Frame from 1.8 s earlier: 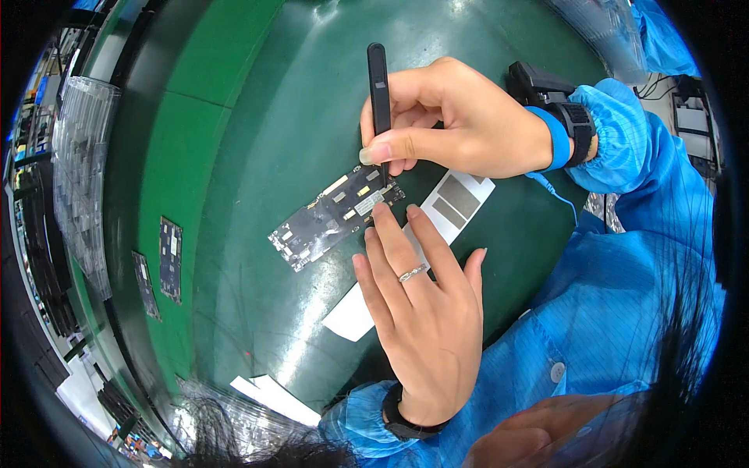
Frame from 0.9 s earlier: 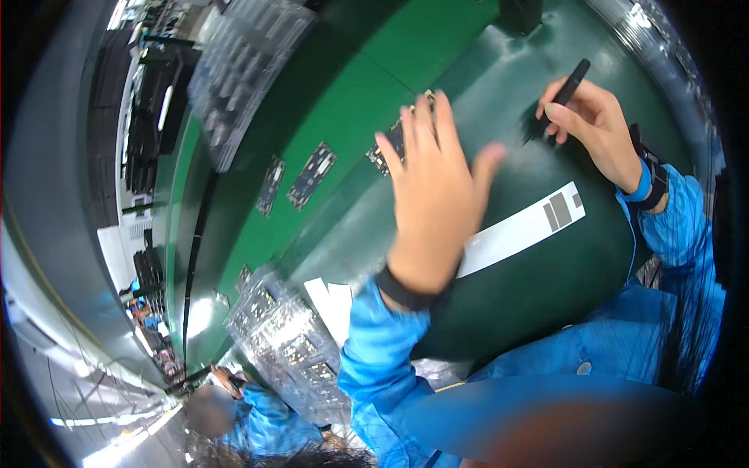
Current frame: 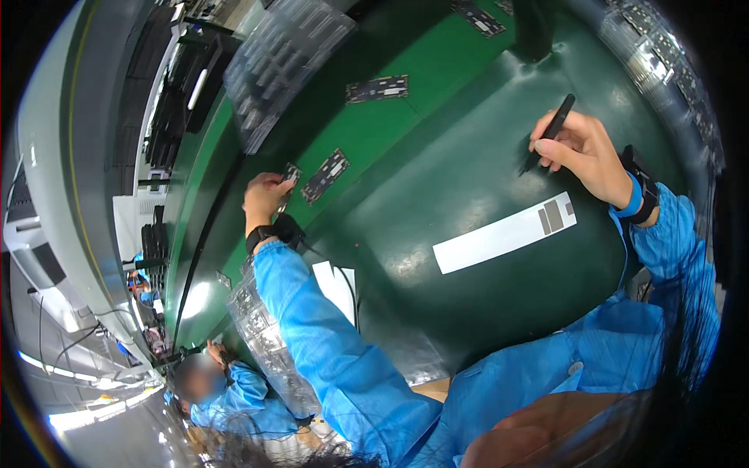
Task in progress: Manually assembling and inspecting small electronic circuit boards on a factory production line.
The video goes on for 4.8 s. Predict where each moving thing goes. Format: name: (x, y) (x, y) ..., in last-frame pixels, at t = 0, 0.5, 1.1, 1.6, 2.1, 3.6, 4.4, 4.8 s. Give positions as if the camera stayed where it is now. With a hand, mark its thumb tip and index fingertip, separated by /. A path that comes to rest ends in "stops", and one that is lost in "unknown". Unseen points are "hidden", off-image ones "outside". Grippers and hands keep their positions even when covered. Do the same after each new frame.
black tweezers: (550, 132) (568, 175) (559, 174) (520, 119) (519, 113) (555, 115) (536, 108) (542, 120)
black circuit board: (288, 181) (495, 154) (499, 169) (499, 169) (497, 173) (510, 172) (503, 169) (500, 170)
white backing strip with gray stickers: (506, 236) (506, 236) (495, 241) (504, 242) (527, 230) (515, 243) (545, 231) (545, 231)
left hand: (288, 184)/(272, 180) (480, 166)/(472, 146) (553, 290)/(542, 234) (555, 280)/(544, 227) (543, 240)/(517, 183) (563, 293)/(557, 235) (559, 243)/(534, 180) (561, 243)/(531, 176)
right hand: (532, 145)/(528, 139) (554, 196)/(549, 186) (547, 200)/(546, 192) (510, 143)/(511, 145) (506, 135)/(510, 138) (541, 137)/(539, 138) (526, 129)/(529, 134) (535, 146)/(533, 139)

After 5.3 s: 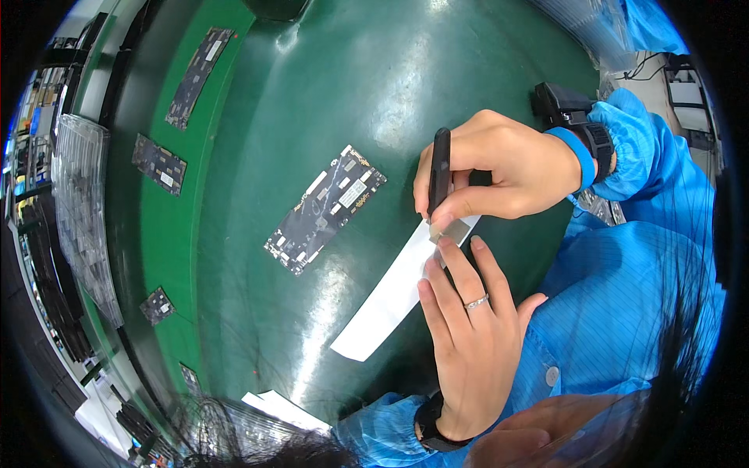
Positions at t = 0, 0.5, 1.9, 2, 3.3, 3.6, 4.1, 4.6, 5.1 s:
black tweezers: (439, 178) (394, 117) (352, 68) (348, 72) (355, 84) (346, 83) (420, 180) (360, 155) (275, 111)
black circuit board: (324, 209) (324, 209) (137, 299) (135, 298) hidden hidden (148, 337) stops
black circuit board: (158, 164) (158, 164) (158, 164) (158, 164) (163, 215) (163, 216) (292, 215) (292, 215) (315, 207)
white backing strip with gray stickers: (406, 277) (404, 277) (396, 288) (396, 288) (396, 288) (396, 288) (391, 285) (373, 290) (440, 221)
left hand: (535, 296)/(472, 248) (527, 285)/(457, 238) (148, 290)/(128, 289) (150, 272)/(126, 274) (169, 228)/(141, 195) (173, 239)/(162, 236) (490, 306)/(463, 256) (494, 288)/(463, 237) (448, 223)/(364, 179)
right hand: (441, 227)/(428, 205) (384, 177)/(379, 173) (344, 97)/(328, 98) (347, 96)/(331, 97) (343, 120)/(331, 119) (339, 122)/(328, 127) (431, 222)/(416, 205) (409, 208)/(399, 194) (274, 160)/(288, 151)

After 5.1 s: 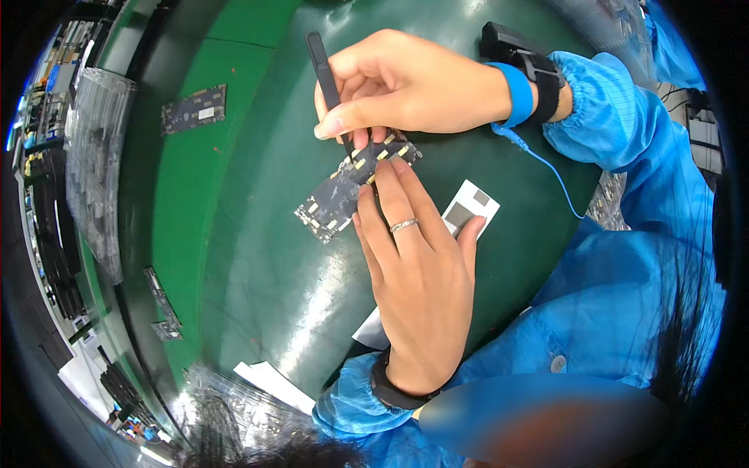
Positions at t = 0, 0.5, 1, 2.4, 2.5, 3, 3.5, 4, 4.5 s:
black tweezers: (330, 94) (340, 90) (347, 75) (400, 41) (404, 37) (395, 33) (465, 19) (495, 112) (424, 43)
black circuit board: (355, 187) (356, 181) (361, 162) (382, 143) (382, 143) (374, 132) (161, 122) stops
white backing strip with gray stickers: (454, 225) (454, 225) (454, 225) (431, 238) (408, 265) (408, 265) (408, 265) (440, 233) (452, 214)
left hand: (469, 222)/(401, 169) (476, 216)/(402, 170) (491, 199)/(402, 152) (537, 230)/(493, 172) (522, 196)/(469, 136) (501, 183)/(436, 126) (542, 213)/(473, 139) (546, 256)/(522, 191) (555, 223)/(517, 162)
right hand: (324, 138)/(334, 133) (333, 129)/(348, 125) (350, 119)/(356, 111) (394, 61)/(392, 73) (397, 57)/(395, 70) (390, 55)/(391, 66) (458, 67)/(444, 60) (499, 147)/(489, 142) (419, 61)/(414, 72)

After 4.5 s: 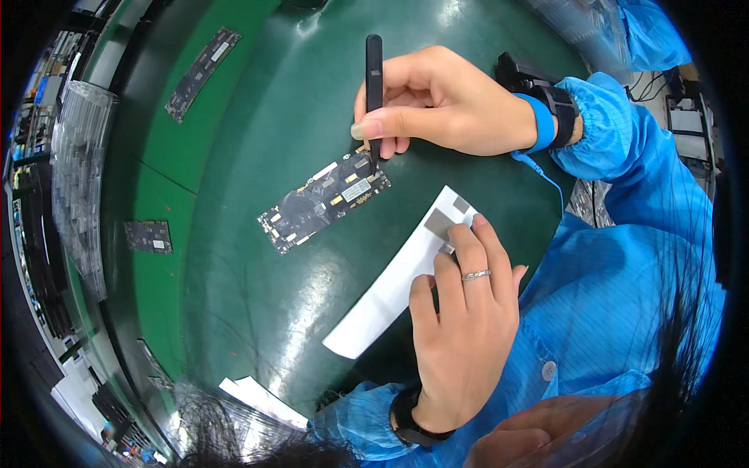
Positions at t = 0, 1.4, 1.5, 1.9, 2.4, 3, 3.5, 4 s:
black tweezers: (374, 99) (374, 50) (368, 53) (354, 61) (397, 130) (422, 204) (315, 79) (288, 81)
black circuit board: (149, 236) (149, 236) (149, 236) (141, 284) (322, 175) (323, 180) (323, 180) (325, 160)
white backing strip with gray stickers: (401, 275) (382, 287) (382, 287) (382, 287) (382, 287) (380, 285) (381, 266) (420, 207)
left hand: (510, 277)/(473, 224) (143, 200)/(119, 188) (143, 247)/(117, 225) (154, 273)/(133, 269) (329, 203)/(303, 166) (480, 313)/(454, 257) (481, 276)/(444, 222) (446, 209)/(373, 157)
right hand: (365, 132)/(362, 133) (366, 53)/(354, 65) (363, 57)/(350, 67) (359, 63)/(342, 76) (399, 177)/(384, 172) (433, 241)/(424, 222) (309, 115)/(324, 120) (284, 114)/(308, 114)

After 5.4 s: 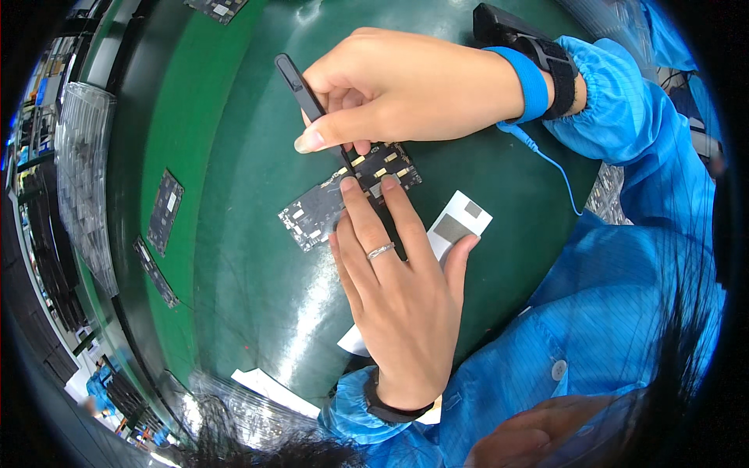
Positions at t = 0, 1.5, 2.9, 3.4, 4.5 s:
black tweezers: (315, 111) (464, 208) (395, 63) (498, 175) (477, 46)
black circuit board: (349, 195) (353, 186) (353, 173) (369, 155) (401, 110)
white backing strip with gray stickers: (440, 240) (417, 287) (460, 221) (419, 274) (443, 227)
left hand: (464, 238)/(386, 188) (533, 303)/(505, 252) (503, 221)/(433, 166) (559, 287)/(535, 225) (529, 199)/(462, 140)
right hand: (307, 146)/(353, 130) (472, 250)/(463, 227) (389, 102)/(395, 101) (503, 214)/(487, 199) (469, 74)/(456, 76)

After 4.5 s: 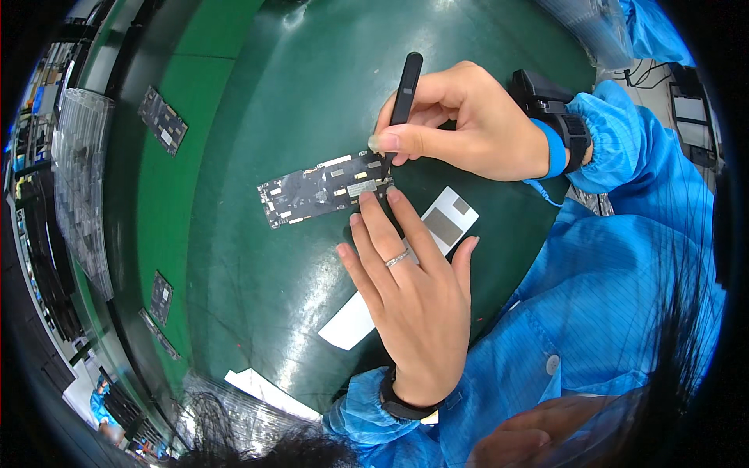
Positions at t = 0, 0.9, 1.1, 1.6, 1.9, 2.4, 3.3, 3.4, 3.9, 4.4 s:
black tweezers: (400, 111) (393, 87) (390, 91) (399, 185) (411, 174) (403, 183) (258, 130) (256, 132) stops
black circuit board: (325, 188) (275, 240) (153, 229) (127, 282) stops
black circuit board: (160, 297) (160, 297) (160, 297) (144, 296) (316, 185) (302, 207) stops
white backing strip with gray stickers: (424, 240) (424, 240) (424, 240) (424, 240) (424, 240) (377, 271) (417, 233) stops
left hand: (466, 239)/(392, 197) (316, 217)/(276, 176) (181, 220)/(161, 204) (152, 305)/(143, 306) (328, 210)/(302, 178) (464, 296)/(429, 252) (418, 238)/(346, 198) (416, 237)/(344, 195) (414, 237)/(343, 194) (424, 226)/(345, 188)
right hand: (386, 147)/(382, 142) (391, 84)/(381, 91) (378, 86)/(374, 96) (380, 218)/(376, 208) (409, 212)/(403, 201) (406, 225)/(397, 209) (254, 170)/(273, 161) stops

